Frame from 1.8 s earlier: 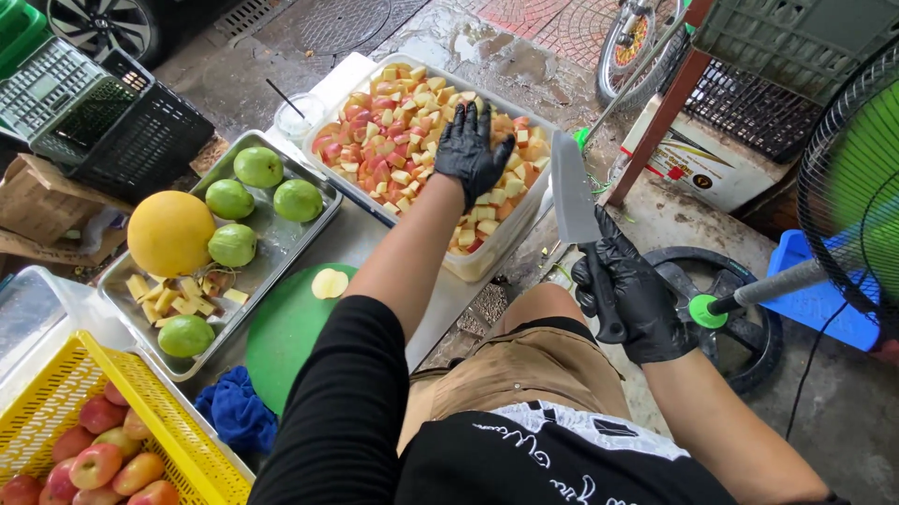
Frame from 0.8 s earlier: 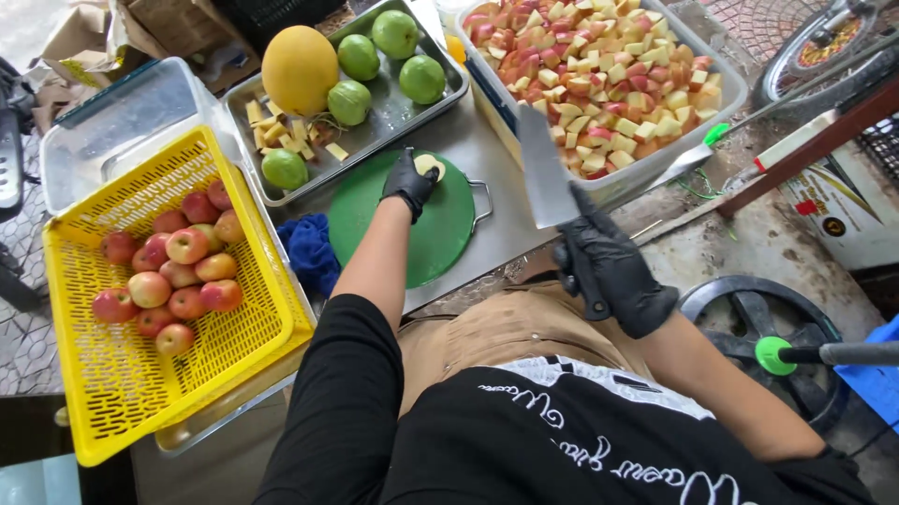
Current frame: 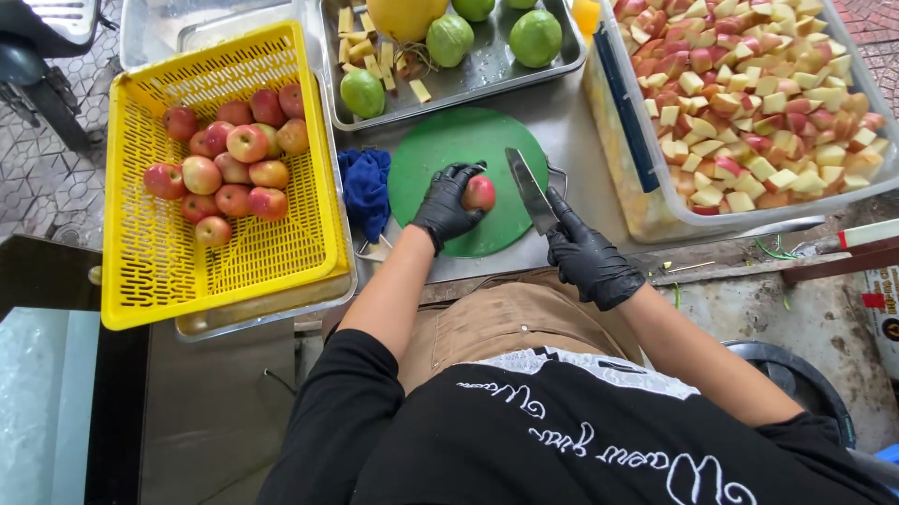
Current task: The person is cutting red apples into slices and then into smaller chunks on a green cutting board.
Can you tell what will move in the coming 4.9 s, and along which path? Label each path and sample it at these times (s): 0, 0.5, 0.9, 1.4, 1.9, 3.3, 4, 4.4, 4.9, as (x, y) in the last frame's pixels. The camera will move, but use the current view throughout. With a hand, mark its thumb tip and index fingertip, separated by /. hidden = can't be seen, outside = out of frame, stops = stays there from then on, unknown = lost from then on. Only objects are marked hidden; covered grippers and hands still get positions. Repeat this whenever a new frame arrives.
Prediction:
kitchen knife with black handle: (541, 215) (510, 200) (494, 195) (489, 199) (492, 206) (503, 193) (492, 187) (492, 198) (513, 199)
red apple half: (479, 194) (480, 190) (477, 191) (476, 188) (475, 190) (484, 186) (478, 180) (481, 180) (475, 176)
left hand: (483, 212)/(480, 174) (478, 213)/(465, 187) (475, 213)/(465, 191) (476, 212)/(465, 196) (470, 212)/(459, 209) (481, 209)/(472, 184) (478, 210)/(466, 193) (474, 208)/(464, 199) (477, 201)/(467, 168)
right hand: (551, 236)/(550, 191) (535, 234)/(514, 198) (518, 226)/(501, 190) (516, 235)/(496, 197) (521, 238)/(500, 199) (526, 231)/(511, 189) (517, 225)/(499, 185) (519, 232)/(499, 193) (527, 229)/(499, 205)

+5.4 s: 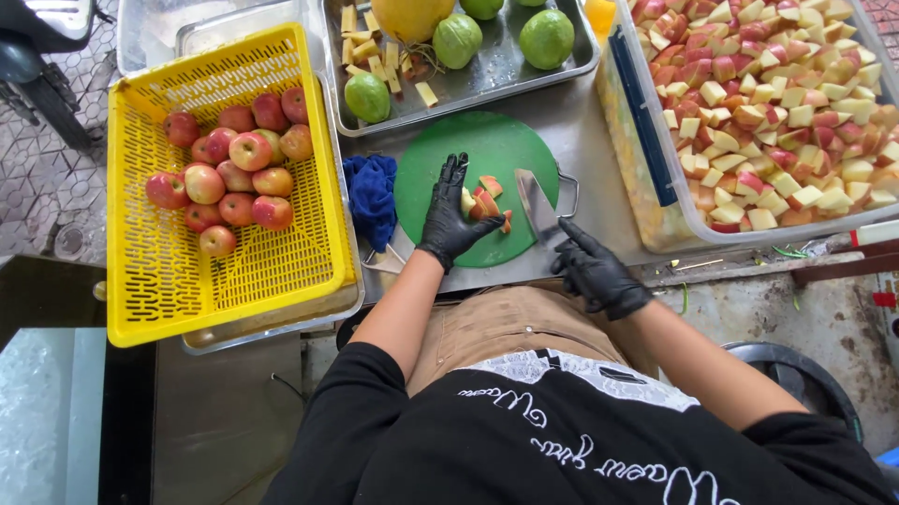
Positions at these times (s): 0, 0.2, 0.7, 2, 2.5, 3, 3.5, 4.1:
kitchen knife with black handle: (545, 226) (506, 223) (526, 184) (887, 265) (865, 274) (869, 286) (539, 238) (499, 237)
red apple half: (485, 203) (482, 195) (510, 151) hidden hidden hidden hidden hidden
left hand: (500, 219)/(472, 162) (512, 218)/(481, 161) (521, 149)/(523, 128) (867, 41)/outside (867, 81)/(880, 30) outside (370, 129)/(358, 83) (194, 230)/(180, 216)
right hand: (564, 250)/(560, 221) (520, 240)/(518, 215) (527, 205)/(522, 183) outside (884, 310)/(898, 261) (886, 321)/(893, 267) (558, 284)/(546, 250) (518, 273)/(505, 246)

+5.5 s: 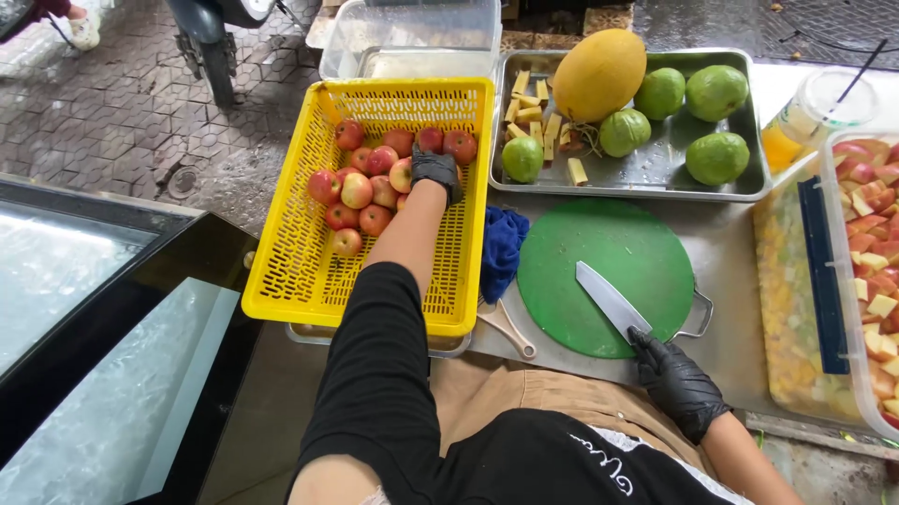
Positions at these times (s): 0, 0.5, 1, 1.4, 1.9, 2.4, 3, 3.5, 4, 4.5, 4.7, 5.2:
kitchen knife with black handle: (628, 321) (641, 314) (639, 302) (642, 306) (647, 297) (657, 297) (634, 307) (627, 301) stops
red apple: (459, 146) (459, 146) (462, 131) (464, 119) (614, 298) (615, 289) (616, 295) (622, 289) (599, 285) (575, 280) (573, 277) (586, 279)
left hand: (452, 184)/(445, 172) (478, 161)/(476, 128) (481, 141)/(481, 129) (492, 130)/(468, 104) (606, 299)/(612, 255) (628, 283)/(621, 250) (606, 291)/(600, 265) (596, 283)/(598, 254) (597, 282)/(588, 238) (582, 281)/(569, 247) (584, 282)/(574, 249) (586, 279)/(576, 246)
right hand: (642, 368)/(632, 331) (655, 363)/(646, 331) (647, 353)/(635, 315) (640, 339)/(632, 305) (658, 341)/(651, 308) (659, 346)/(666, 307) (648, 348)/(637, 322) (644, 345)/(634, 310) (638, 347)/(637, 310) (634, 353)/(637, 315) (634, 349)/(639, 313) (637, 349)/(641, 308)

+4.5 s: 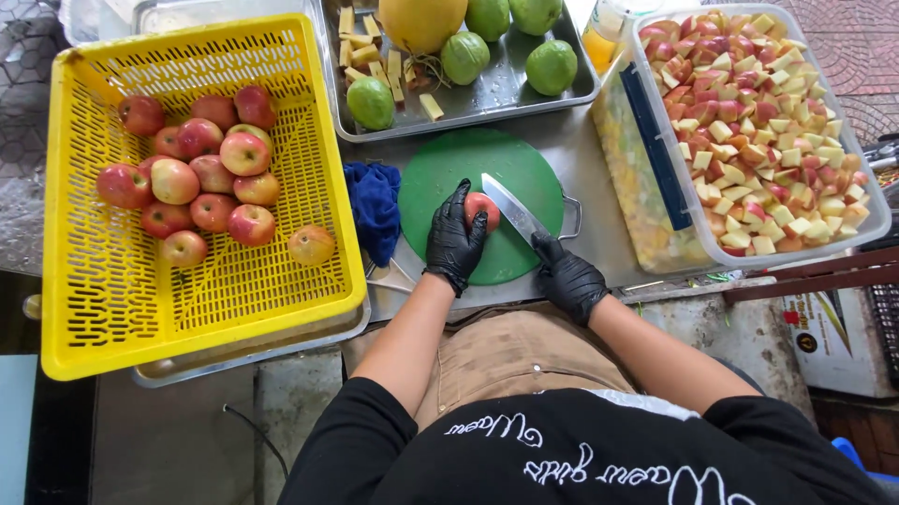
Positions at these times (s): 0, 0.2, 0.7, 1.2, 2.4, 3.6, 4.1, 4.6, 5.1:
kitchen knife with black handle: (524, 223) (525, 221) (528, 219) (521, 225) (582, 208) (513, 207) (543, 250) stops
red apple: (480, 212) (481, 211) (486, 211) (466, 210) (500, 192) (500, 212) (483, 209) stops
left hand: (485, 214)/(465, 183) (486, 215)/(471, 184) (487, 212)/(471, 180) (468, 214)/(452, 190) (510, 218)/(489, 172) (510, 233)/(483, 198) (501, 219)/(470, 185) (497, 227)/(480, 183) (497, 227)/(464, 195)
right hand: (542, 271)/(538, 235) (542, 267)/(539, 233) (545, 267)/(540, 229) (537, 266)/(532, 225) (592, 243)/(588, 206) (541, 255)/(525, 211) (572, 289)/(557, 251) (577, 282)/(566, 243) (574, 277)/(557, 236)

